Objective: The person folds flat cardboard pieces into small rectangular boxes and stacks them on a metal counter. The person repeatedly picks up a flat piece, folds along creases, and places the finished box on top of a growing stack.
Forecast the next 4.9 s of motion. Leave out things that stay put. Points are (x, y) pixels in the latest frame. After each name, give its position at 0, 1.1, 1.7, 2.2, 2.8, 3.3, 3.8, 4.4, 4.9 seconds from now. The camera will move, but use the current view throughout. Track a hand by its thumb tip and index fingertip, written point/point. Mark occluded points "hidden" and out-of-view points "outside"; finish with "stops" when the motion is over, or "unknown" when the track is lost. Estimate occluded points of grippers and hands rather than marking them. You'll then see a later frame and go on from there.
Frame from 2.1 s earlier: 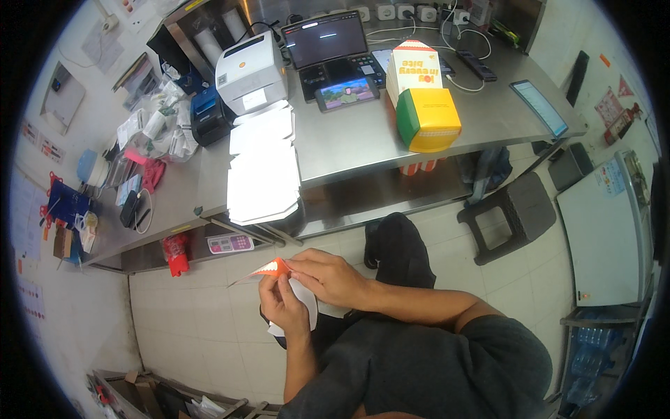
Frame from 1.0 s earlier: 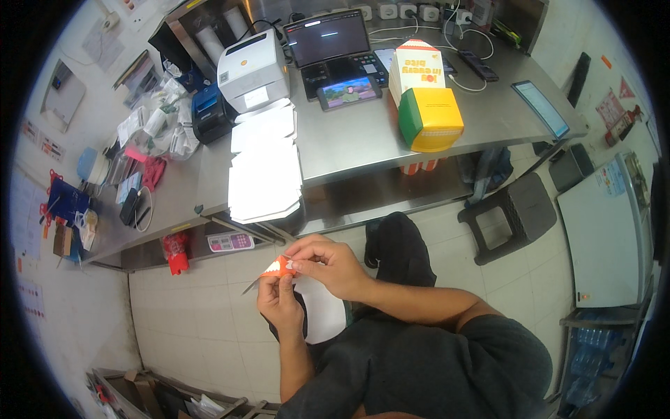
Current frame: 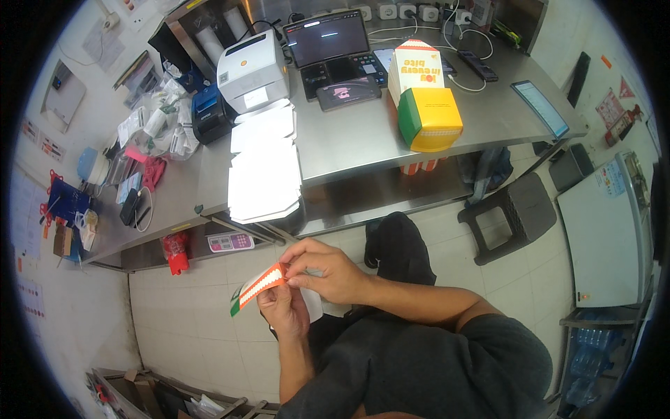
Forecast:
printed yellow, white and green cardboard box: (274, 285) (273, 262) (245, 298) (244, 292) (238, 291) (228, 261) (242, 277) (248, 280) (249, 282)
left hand: (280, 285)/(275, 270) (297, 300)/(295, 293) (291, 302)/(277, 294) (284, 271)/(286, 273) (283, 276)/(282, 272) (279, 276)/(275, 273) (281, 281)/(278, 274) (284, 282)/(282, 275) (286, 285)/(281, 276)
right hand: (294, 283)/(291, 277) (303, 240)/(296, 243) (285, 278)/(282, 281) (303, 269)/(294, 262) (295, 275)/(292, 268) (291, 274)/(291, 273) (293, 279)/(293, 276) stops

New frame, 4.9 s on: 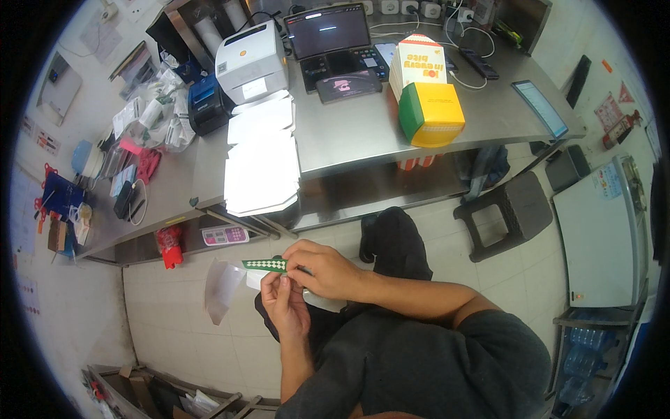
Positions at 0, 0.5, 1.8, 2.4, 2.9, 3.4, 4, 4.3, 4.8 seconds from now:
printed yellow, white and green cardboard box: (245, 277) (261, 275) (276, 272) (295, 289) (299, 287) (300, 288) (301, 280) (312, 298) (307, 294)
left hand: (282, 279)/(278, 271) (292, 278)/(285, 272) (302, 273)/(292, 265) (295, 277)/(295, 276) (296, 275)/(299, 276) (291, 280)/(291, 265) (309, 280)/(297, 268) (301, 277)/(295, 268) (289, 271)/(289, 270)
right hand: (293, 274)/(294, 271) (300, 281)/(291, 261) (306, 257)/(301, 254) (305, 273)/(305, 271) (303, 267)/(303, 269) (303, 276)/(300, 272) (306, 278)/(294, 264) (305, 276)/(292, 265) (305, 268)/(300, 262)

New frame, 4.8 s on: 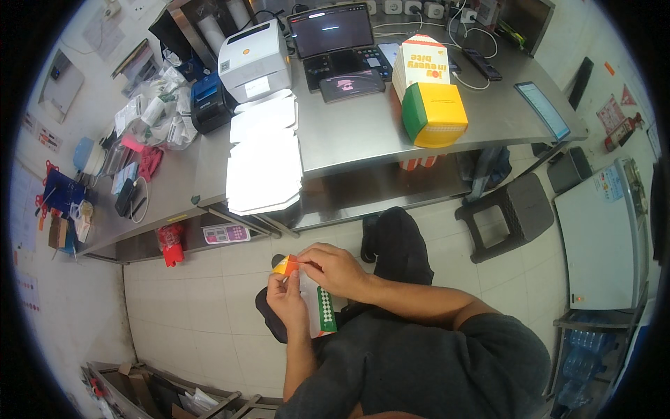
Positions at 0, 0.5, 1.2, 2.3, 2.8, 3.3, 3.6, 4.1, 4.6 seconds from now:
printed yellow, white and green cardboard box: (308, 293) (309, 291) (305, 285) (281, 269) (267, 266) (318, 281) (318, 294) (324, 289) (317, 284)
left hand: (290, 270)/(290, 269) (296, 270)/(297, 269) (291, 272)/(290, 268) (290, 279)/(283, 271) (286, 304)/(287, 305) (258, 291)/(268, 276) (260, 268)/(284, 257) (289, 262)/(298, 259) (301, 269)/(302, 258)
right hand: (306, 267)/(302, 261) (302, 268)/(302, 261) (300, 268)/(299, 265) (297, 276)/(300, 266) (306, 235)/(305, 222) (305, 234)/(298, 244) (299, 252)/(299, 263) (304, 242)/(314, 255) (307, 245)/(314, 252)

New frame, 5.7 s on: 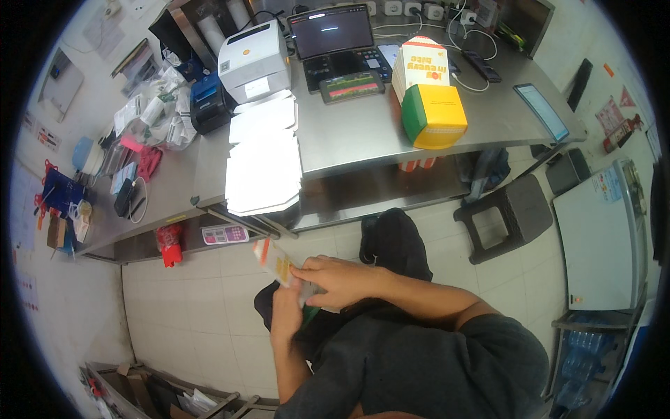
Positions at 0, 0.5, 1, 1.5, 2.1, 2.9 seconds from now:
printed yellow, white and green cardboard box: (291, 277) (298, 254) (309, 230) (442, 80) (426, 101) (426, 93)
left hand: (294, 280)/(298, 275) (308, 289)/(281, 264) (311, 258)/(287, 234) (440, 84)/(403, 68) (418, 94)/(392, 96) (351, 152)/(345, 133)
right hand: (312, 293)/(295, 270) (310, 251)/(299, 241) (330, 238)/(332, 202) (455, 74)/(459, 75) (428, 90)/(433, 95) (433, 80)/(434, 77)

